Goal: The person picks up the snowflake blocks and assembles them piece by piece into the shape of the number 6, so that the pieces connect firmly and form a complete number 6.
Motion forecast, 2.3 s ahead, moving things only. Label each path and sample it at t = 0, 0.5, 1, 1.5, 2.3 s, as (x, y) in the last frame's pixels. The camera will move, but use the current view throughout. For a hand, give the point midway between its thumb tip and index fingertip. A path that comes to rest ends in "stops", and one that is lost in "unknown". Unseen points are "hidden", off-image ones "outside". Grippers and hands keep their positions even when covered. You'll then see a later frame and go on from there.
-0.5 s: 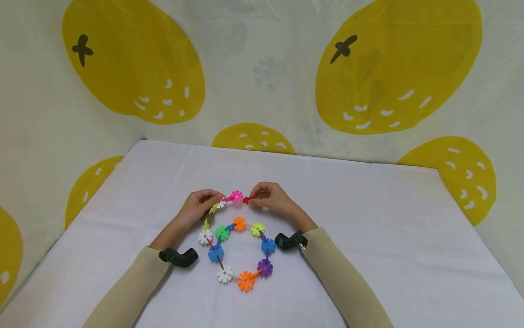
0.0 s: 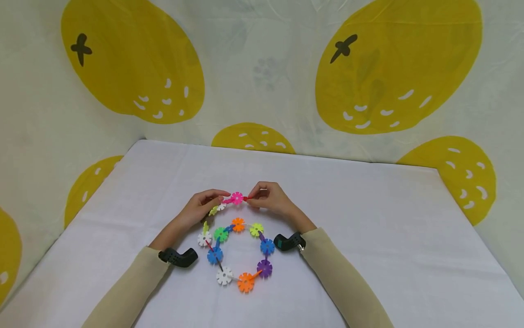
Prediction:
multicolored snowflake block assembly: (237, 242) (236, 243) (235, 244) (234, 245) (243, 233)
red snowflake block: (246, 199) (245, 202) (244, 201) (245, 202) (261, 191)
right hand: (254, 202) (251, 205) (251, 204) (249, 205) (265, 195)

